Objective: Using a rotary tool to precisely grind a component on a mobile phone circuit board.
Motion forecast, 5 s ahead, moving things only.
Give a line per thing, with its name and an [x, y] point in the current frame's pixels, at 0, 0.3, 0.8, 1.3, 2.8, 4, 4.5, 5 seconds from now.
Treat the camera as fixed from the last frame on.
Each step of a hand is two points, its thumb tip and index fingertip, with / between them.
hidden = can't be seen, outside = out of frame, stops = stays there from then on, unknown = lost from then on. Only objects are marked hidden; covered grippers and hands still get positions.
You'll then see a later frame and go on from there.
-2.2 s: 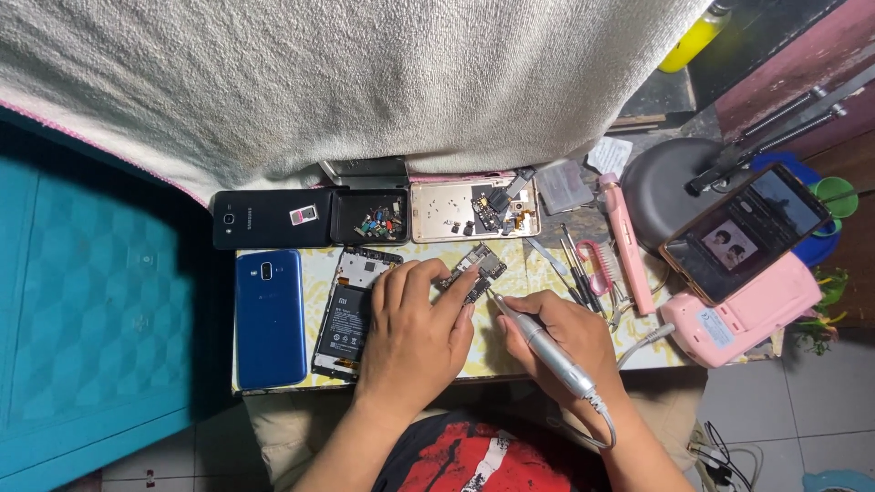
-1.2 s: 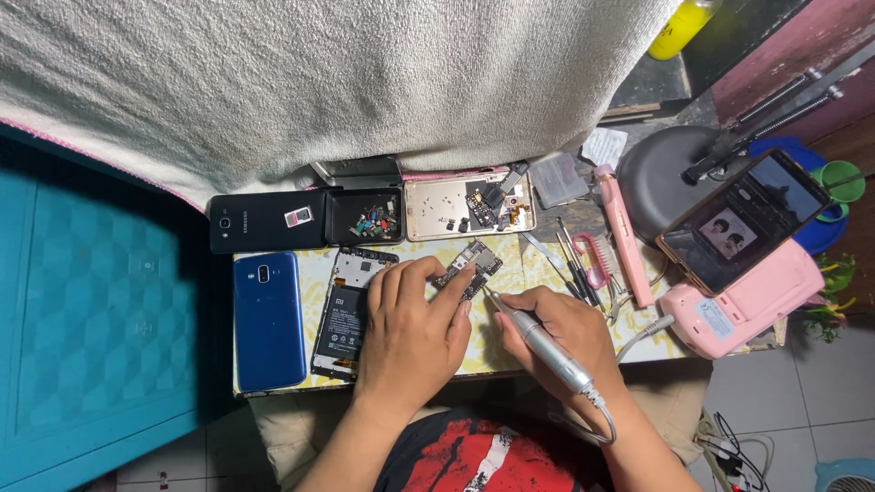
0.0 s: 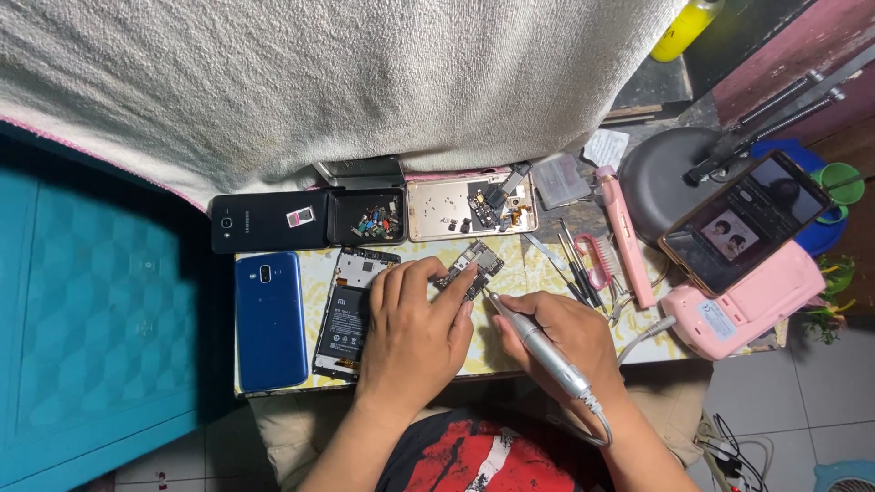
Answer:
silver corded rotary tool: [547, 357] [546, 356] [545, 353] [546, 353] [543, 353] [565, 322] [558, 315] [554, 316]
right hand: [496, 323]/[507, 306] [496, 323]/[507, 306] [497, 320]/[509, 305] [498, 322]/[508, 303] [493, 319]/[504, 302] [508, 300]/[517, 286] [500, 290]/[509, 289] [498, 292]/[506, 285]

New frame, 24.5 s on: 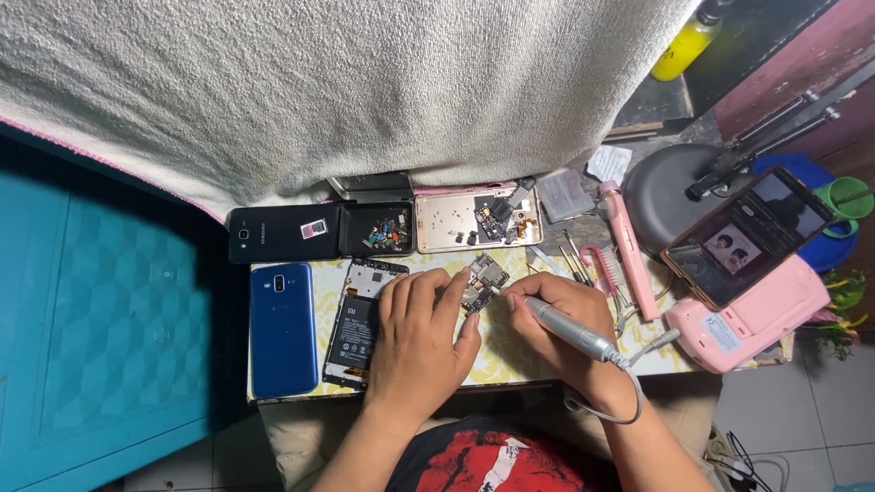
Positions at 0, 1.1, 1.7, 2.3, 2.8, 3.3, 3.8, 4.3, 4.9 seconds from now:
silver corded rotary tool: [567, 329] [557, 359] [557, 359] [545, 363] [547, 363] [552, 356] [562, 343] [559, 346] [556, 350]
phone circuit board: [480, 282] [481, 309] [479, 311] [477, 312] [479, 314] [481, 311] stops
left hand: [472, 315]/[467, 274] [499, 333]/[483, 286] [477, 337]/[472, 282] [476, 341]/[473, 284] [476, 342]/[473, 286] [484, 336]/[479, 282] [491, 337]/[473, 287] [492, 327]/[478, 279] [487, 333]/[477, 282]
right hand: [510, 300]/[507, 299] [518, 334]/[527, 310] [510, 326]/[514, 313] [497, 334]/[510, 316] [499, 339]/[507, 319] [509, 333]/[509, 311] [511, 326]/[512, 297] [513, 321]/[516, 304] [507, 330]/[508, 310]

